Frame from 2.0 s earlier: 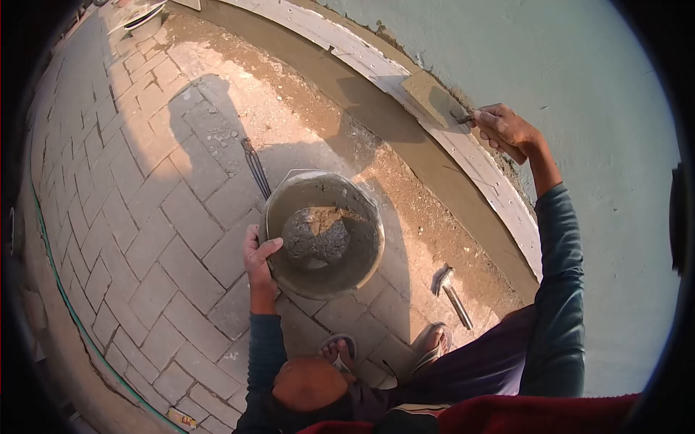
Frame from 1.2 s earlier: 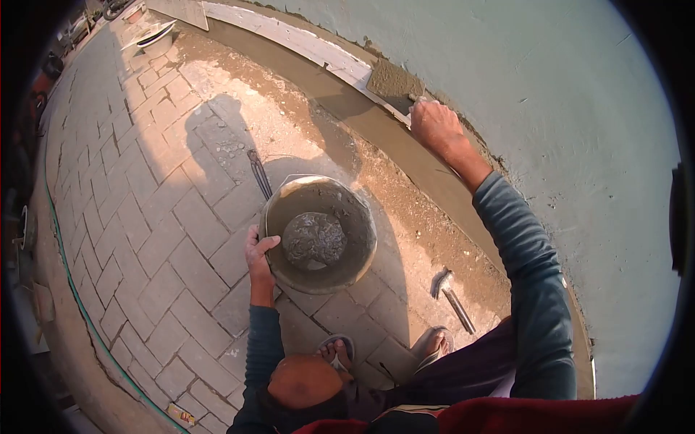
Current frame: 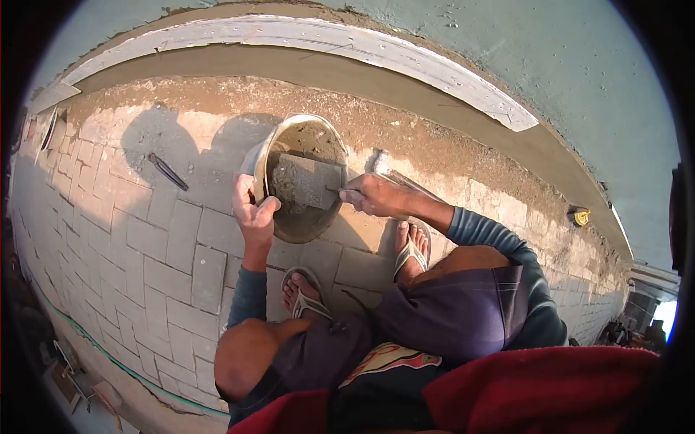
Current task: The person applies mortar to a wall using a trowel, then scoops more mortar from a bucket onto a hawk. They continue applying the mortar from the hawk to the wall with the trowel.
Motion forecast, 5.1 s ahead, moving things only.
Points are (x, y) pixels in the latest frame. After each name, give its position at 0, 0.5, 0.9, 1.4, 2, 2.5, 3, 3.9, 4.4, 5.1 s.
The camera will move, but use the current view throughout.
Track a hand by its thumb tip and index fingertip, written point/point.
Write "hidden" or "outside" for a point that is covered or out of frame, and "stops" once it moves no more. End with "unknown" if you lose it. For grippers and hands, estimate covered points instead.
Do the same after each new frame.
bucket of mortar: (299, 178) (281, 168) (274, 168) (270, 171) (259, 179) stops
flat steel trowel: (309, 182) (328, 147) (453, 19) (427, 26) (427, 25) (447, 34) (431, 23) (416, 50) (476, 74) (522, 25)
left hand: (274, 198)/(262, 192) (247, 181)/(233, 176) (232, 189)/(220, 181) (228, 195)/(217, 185) (219, 207)/(210, 196) (217, 207)/(209, 193) stops
right hand: (344, 191)/(353, 199) (378, 160)/(392, 183) (480, 78)/(486, 73) (461, 62)/(466, 54) (463, 63)/(468, 58) (481, 73)/(486, 68) (464, 61)/(469, 56) (460, 56)/(476, 75) (516, 85)/(524, 107) (539, 73)/(546, 79)

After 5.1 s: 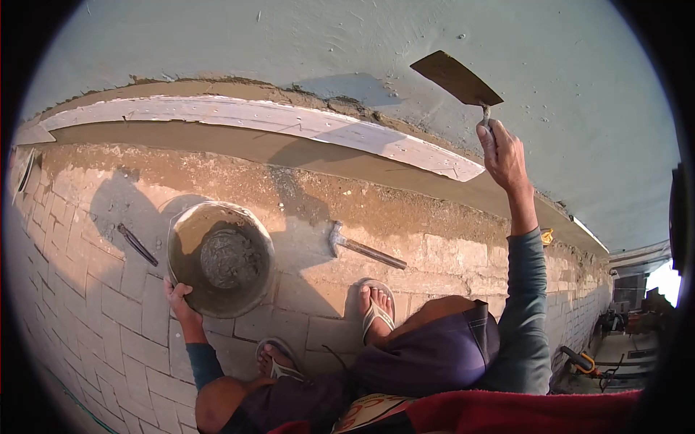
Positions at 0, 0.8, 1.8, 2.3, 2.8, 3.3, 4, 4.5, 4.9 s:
flat steel trowel: (459, 80) (400, 90) (360, 62) (307, 4) (320, 5) (513, 47) (466, 78) (412, 72) (338, 10)
left hand: (187, 287)/(179, 268) (187, 285)/(179, 274) (188, 287)/(179, 280) (193, 287)/(183, 283) (190, 284)/(179, 283) (189, 284)/(180, 274) (186, 283)/(178, 276) stops
right hand: (477, 127)/(485, 130) (428, 125)/(437, 126) (389, 99)/(402, 101) (331, 57)/(352, 61) (331, 59)/(349, 64) (506, 93)/(509, 111) (496, 111)/(509, 121) (444, 104)/(456, 110) (358, 68)/(375, 76)

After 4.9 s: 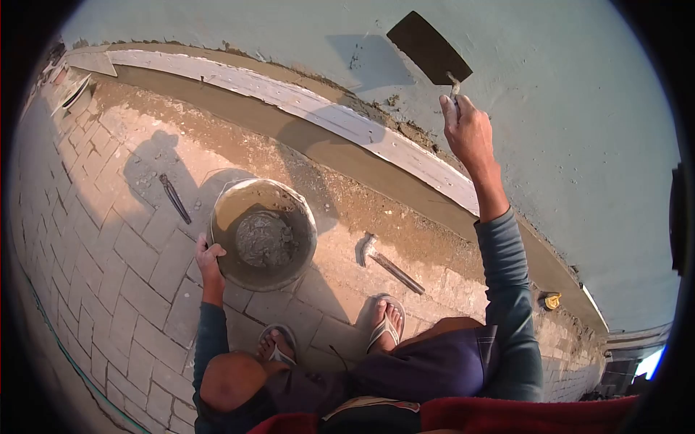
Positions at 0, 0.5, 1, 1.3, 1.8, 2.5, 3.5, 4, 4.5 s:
bucket of mortar: (263, 234) (263, 234) (261, 234) (260, 234) (262, 234) (285, 236) (255, 235) stops
flat steel trowel: (432, 51) (415, 100) (395, 103) (363, 120) (454, 176) (477, 187) (488, 186) (469, 169) (472, 162)
left hand: (222, 249)/(214, 242) (220, 245)/(212, 242) (216, 249)/(212, 237) (220, 248)/(214, 238) (224, 248)/(219, 231) (248, 256)/(241, 235) (222, 258)/(215, 236) unknown
right hand: (437, 104)/(448, 114) (433, 135)/(442, 139) (417, 139)/(432, 148) (393, 124)/(405, 139) (484, 186)/(489, 201) (493, 227)/(495, 236) (498, 220)/(505, 215) (482, 202)/(490, 194) (486, 195)/(491, 190)

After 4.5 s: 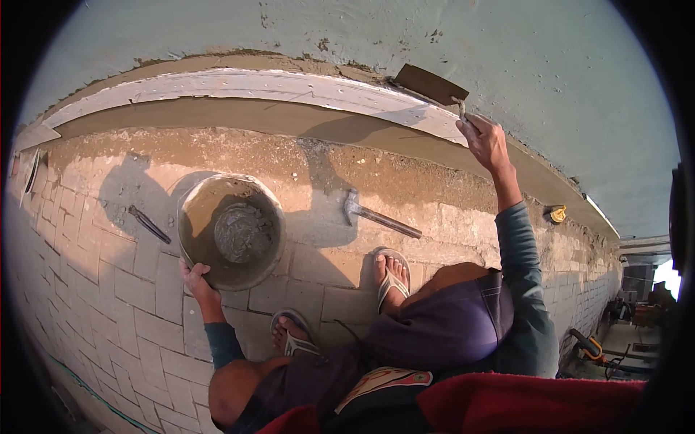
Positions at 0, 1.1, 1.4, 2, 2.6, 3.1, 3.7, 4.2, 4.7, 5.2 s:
bucket of mortar: (231, 232) (233, 232) (232, 231) (234, 231) (233, 231) (233, 231) (236, 230) (260, 225) (267, 227) (259, 220)
flat steel trowel: (434, 87) (445, 79) (427, 66) (409, 62) (404, 61) (400, 62) (355, 88) (294, 231) (306, 244) (281, 214)
left hand: (205, 266)/(193, 248) (205, 265)/(193, 248) (204, 265)/(193, 248) (205, 266)/(194, 248) (204, 265)/(193, 248) (204, 265)/(193, 247) (206, 258)/(194, 248) (252, 237)/(235, 224) (263, 244)/(245, 231) (247, 243)/(232, 238)
right hand: (460, 120)/(465, 113) (470, 115)/(475, 114) (450, 106)/(454, 103) (436, 99)/(439, 92) (431, 96)/(436, 90) (430, 98)/(436, 96) (401, 124)/(401, 112) (312, 227)/(309, 216) (308, 243)/(320, 246) (325, 228)/(329, 233)

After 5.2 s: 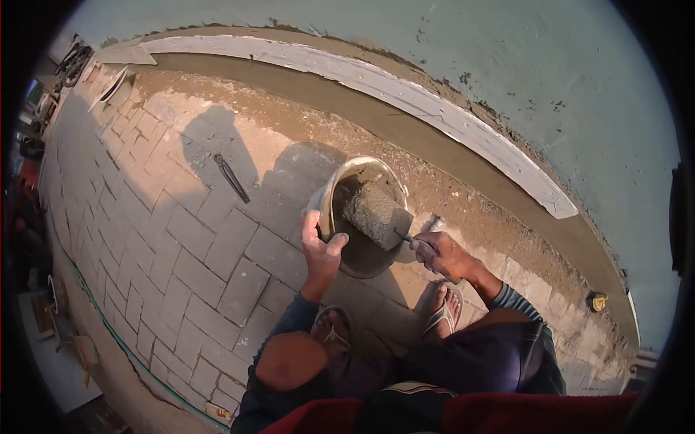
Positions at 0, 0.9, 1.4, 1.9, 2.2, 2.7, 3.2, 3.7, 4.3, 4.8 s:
bucket of mortar: (362, 216) (446, 262) (459, 274) (434, 275) (403, 274) (392, 272) stops
flat steel trowel: (380, 217) (458, 262) (473, 273) (577, 205) (566, 165) (559, 167) (581, 178) (583, 191) (596, 197) (584, 188)
left hand: (342, 232)/(328, 222) (413, 264)/(413, 245) (431, 270)/(431, 251) (398, 282)/(398, 255) (362, 285)/(362, 257) (353, 284)/(354, 253) (350, 284)/(353, 252) (356, 283)/(358, 250) (354, 283)/(356, 251) (349, 282)/(353, 247)
right hand: (417, 244)/(417, 251) (476, 296)/(473, 314) (497, 311)/(485, 321) (584, 259)/(572, 258) (573, 207)/(578, 198) (571, 204)/(572, 210) (591, 217)/(595, 209) (595, 226)/(598, 220) (601, 234)/(603, 232) (591, 226)/(595, 218)

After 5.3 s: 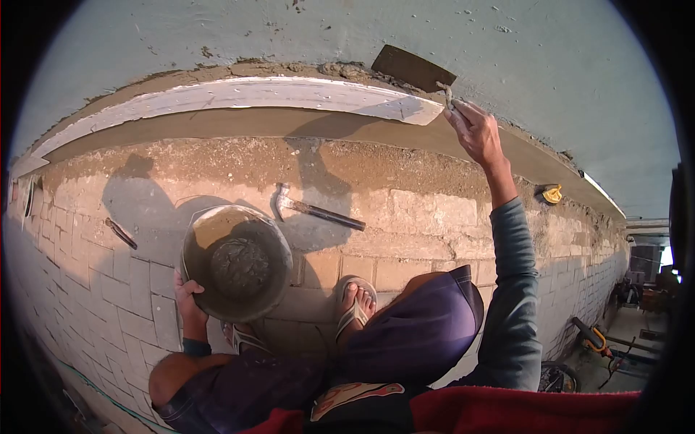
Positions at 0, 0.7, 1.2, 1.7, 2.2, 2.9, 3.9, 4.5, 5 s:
flat steel trowel: (417, 71) (419, 76) (418, 66) (383, 61) (357, 53) (399, 61) (386, 70) (364, 73) (340, 61)
right hand: (449, 110)/(453, 98) (453, 113)/(458, 102) (449, 107)/(454, 97) (420, 96)/(424, 86) (400, 90)/(405, 86) (436, 101)/(440, 91) (425, 106)/(429, 95) (410, 100)/(414, 89) (386, 90)/(390, 79)

